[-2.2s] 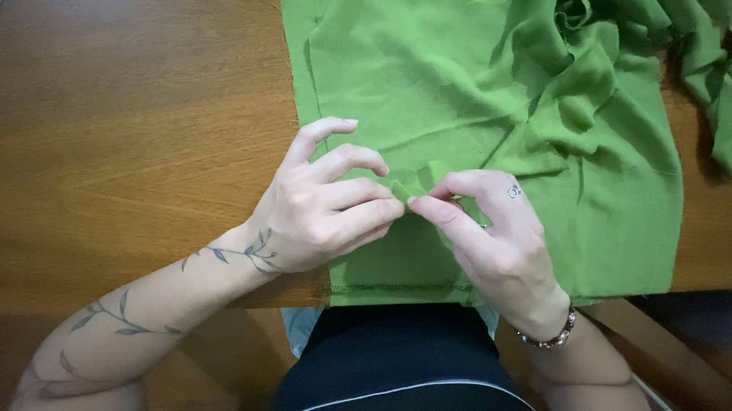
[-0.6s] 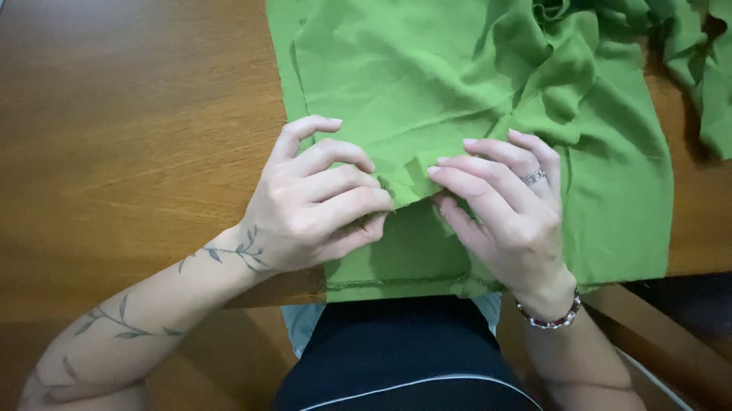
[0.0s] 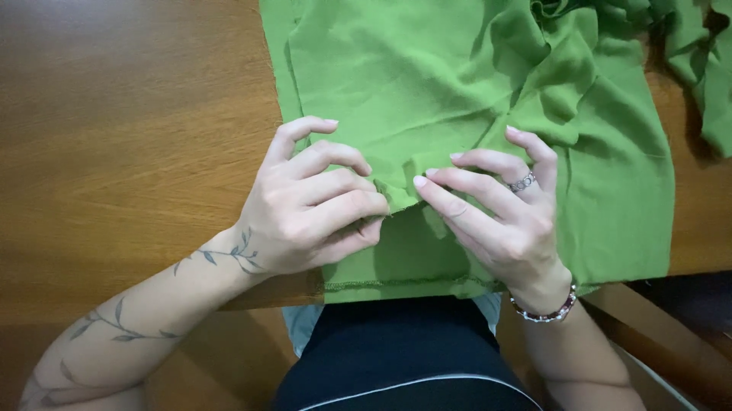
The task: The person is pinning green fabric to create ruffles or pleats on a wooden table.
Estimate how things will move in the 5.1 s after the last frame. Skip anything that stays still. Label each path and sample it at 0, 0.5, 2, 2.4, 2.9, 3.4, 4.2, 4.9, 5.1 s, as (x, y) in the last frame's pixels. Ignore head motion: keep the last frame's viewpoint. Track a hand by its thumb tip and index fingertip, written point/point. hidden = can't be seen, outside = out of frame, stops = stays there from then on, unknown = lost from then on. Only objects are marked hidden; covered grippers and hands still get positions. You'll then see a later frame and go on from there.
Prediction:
long green fabric strip: (543, 108) (543, 106) (526, 129) (528, 130) (523, 130) (524, 125) (523, 127) (516, 140) (517, 144)
silver sewing pin: hidden hidden (460, 216) (465, 212) (465, 212) (425, 198) (408, 202) (416, 215) (418, 214)
left hand: (384, 198)/(378, 210) (379, 194)/(388, 189) (407, 185)/(400, 185) (406, 188)/(400, 188) (406, 192)/(400, 193) (408, 198)/(404, 196) (406, 192)/(402, 192) (410, 200)/(405, 200) (413, 209)/(409, 204)
right hand: (426, 181)/(417, 182) (423, 177)/(423, 175) (465, 233)/(471, 219) (473, 239)/(482, 215) (481, 227)/(489, 220) (457, 181)/(443, 183) (421, 203)/(416, 202) (430, 237)/(424, 244) (431, 241)/(419, 245)

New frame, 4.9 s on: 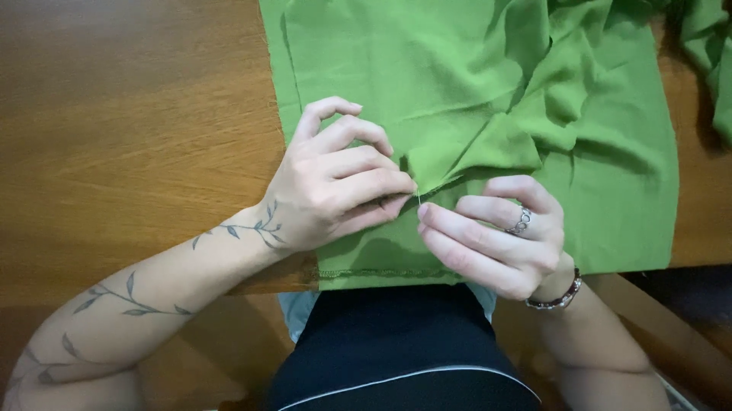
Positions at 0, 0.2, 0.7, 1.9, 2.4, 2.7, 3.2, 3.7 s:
long green fabric strip: (526, 123) (527, 128) (530, 121) (531, 123) (530, 124) (547, 89) (540, 116) (540, 116)
left hand: (415, 185)/(409, 184) (418, 194)/(414, 189) (412, 193)/(413, 185) (408, 197)/(402, 180) (413, 202)/(405, 186) (414, 213)/(386, 208) (387, 180)/(336, 201) (341, 100)/(305, 153)
right hand: (435, 223)/(427, 230) (436, 227)/(423, 231) (427, 208)/(428, 207) (421, 209)/(424, 219) (430, 202)/(422, 207) (437, 203)/(443, 149) (477, 178)/(485, 128) (533, 126)/(557, 127)

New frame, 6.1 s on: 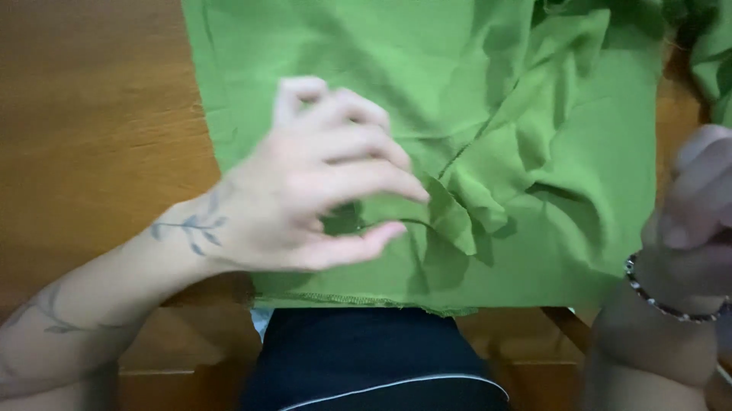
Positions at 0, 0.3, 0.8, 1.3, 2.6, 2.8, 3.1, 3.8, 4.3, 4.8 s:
long green fabric strip: (503, 154) (503, 154) (503, 154) (503, 154) (474, 157) (469, 154) (463, 160) (446, 141) (446, 137) (440, 139)
large green fabric panel: (417, 103) (417, 103) (417, 103) (417, 103) (415, 93) (415, 82) (415, 80) (418, 66) (413, 72) (409, 74)
left hand: (404, 227)/(414, 203) (329, 91)/(339, 100) outside/(217, 26) (251, 1)/(231, 14) (382, 260)/(381, 196) (371, 205)/(381, 186) (365, 168)/(391, 171) (362, 158)/(374, 148) (345, 148)/(374, 132) (354, 148)/(370, 149)
right hand: (721, 201)/(679, 238) (703, 163)/(692, 229) (561, 215)/(568, 165) (496, 205)/(498, 206) (488, 129)/(500, 101) (487, 126)/(495, 107) (485, 127)/(492, 122) (418, 182)/(440, 163) (427, 168)/(439, 153) (446, 161)/(456, 161)

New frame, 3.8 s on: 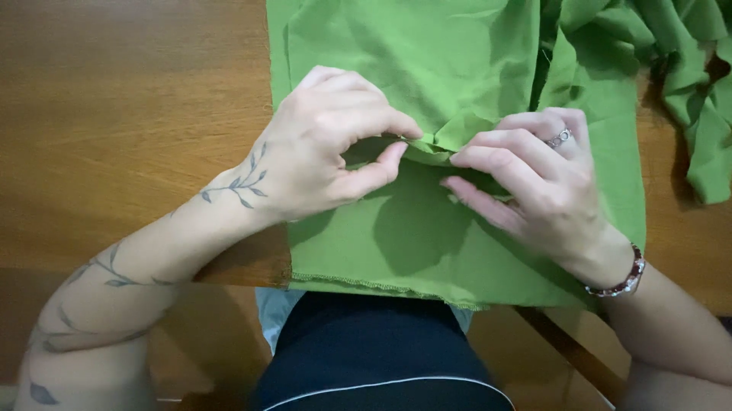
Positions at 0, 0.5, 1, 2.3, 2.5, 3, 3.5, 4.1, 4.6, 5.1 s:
large green fabric panel: (444, 86) (441, 85) (437, 86) (441, 92) (442, 91) (443, 90) (441, 93) (434, 99) stops
left hand: (402, 145)/(412, 137) (399, 123)/(421, 114) (402, 128)/(416, 128) (427, 209)/(431, 216) (427, 203)/(428, 213) (427, 189)/(418, 203) (404, 170)/(429, 168) (452, 207)/(451, 154) (438, 154)/(447, 159) (434, 172)/(437, 173)
right hand: (442, 175)/(462, 157) (451, 163)/(462, 149) (467, 157)/(476, 156) (463, 166)/(466, 174) (456, 174)/(456, 176) (448, 185)/(440, 181) (442, 189)/(440, 183) (431, 187)/(439, 179) (445, 176)/(452, 175) (444, 178)/(452, 177)

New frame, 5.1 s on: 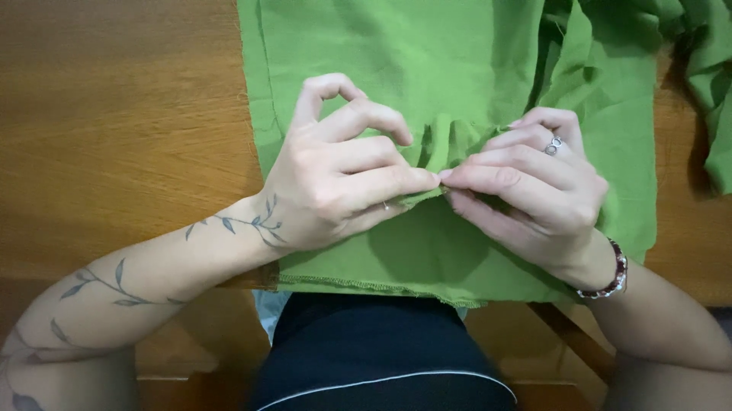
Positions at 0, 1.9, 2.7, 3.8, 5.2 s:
long green fabric strip: (467, 139) (519, 161) (580, 129) (584, 131) (578, 68)
large green fabric panel: (429, 89) (432, 65) (462, 70) (462, 78) (453, 72)
silver sewing pin: hidden hidden (451, 218) (446, 216) (414, 172)
left hand: (427, 176)/(431, 176) (429, 191)/(424, 182) (435, 207)/(424, 219) (432, 198)/(426, 203) (412, 156)/(403, 157)
right hand: (439, 177)/(448, 177) outside (458, 224)/(492, 248) (445, 219)/(479, 274) (513, 126)/(524, 110)

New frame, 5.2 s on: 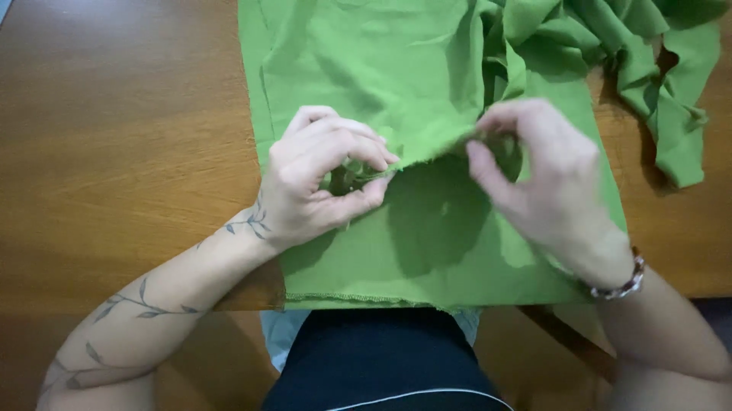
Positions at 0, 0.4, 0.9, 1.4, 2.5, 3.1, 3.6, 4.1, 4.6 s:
long green fabric strip: (509, 91) (514, 89) (509, 117) (453, 58) (431, 40) (450, 38) (500, 25) (493, 43) (476, 49)
large green fabric panel: (412, 103) (411, 91) (405, 85) (411, 87) (397, 93) (398, 89) (418, 97) (412, 102) (397, 104)
left hand: (389, 171)/(381, 171) (374, 151)/(363, 157) (374, 153)/(360, 160) (381, 163)/(369, 170) (373, 161)/(359, 171) (386, 183)/(370, 181) (382, 172)/(368, 185) (379, 176)/(368, 186) (375, 185)/(358, 205)
right hand: (474, 143)/(480, 129) (504, 136)/(504, 126) (526, 148)/(496, 131) outside (428, 101)/(454, 131) (422, 202)/(425, 170) (428, 177)/(447, 171) (447, 166)/(453, 167) (458, 166)/(446, 168)

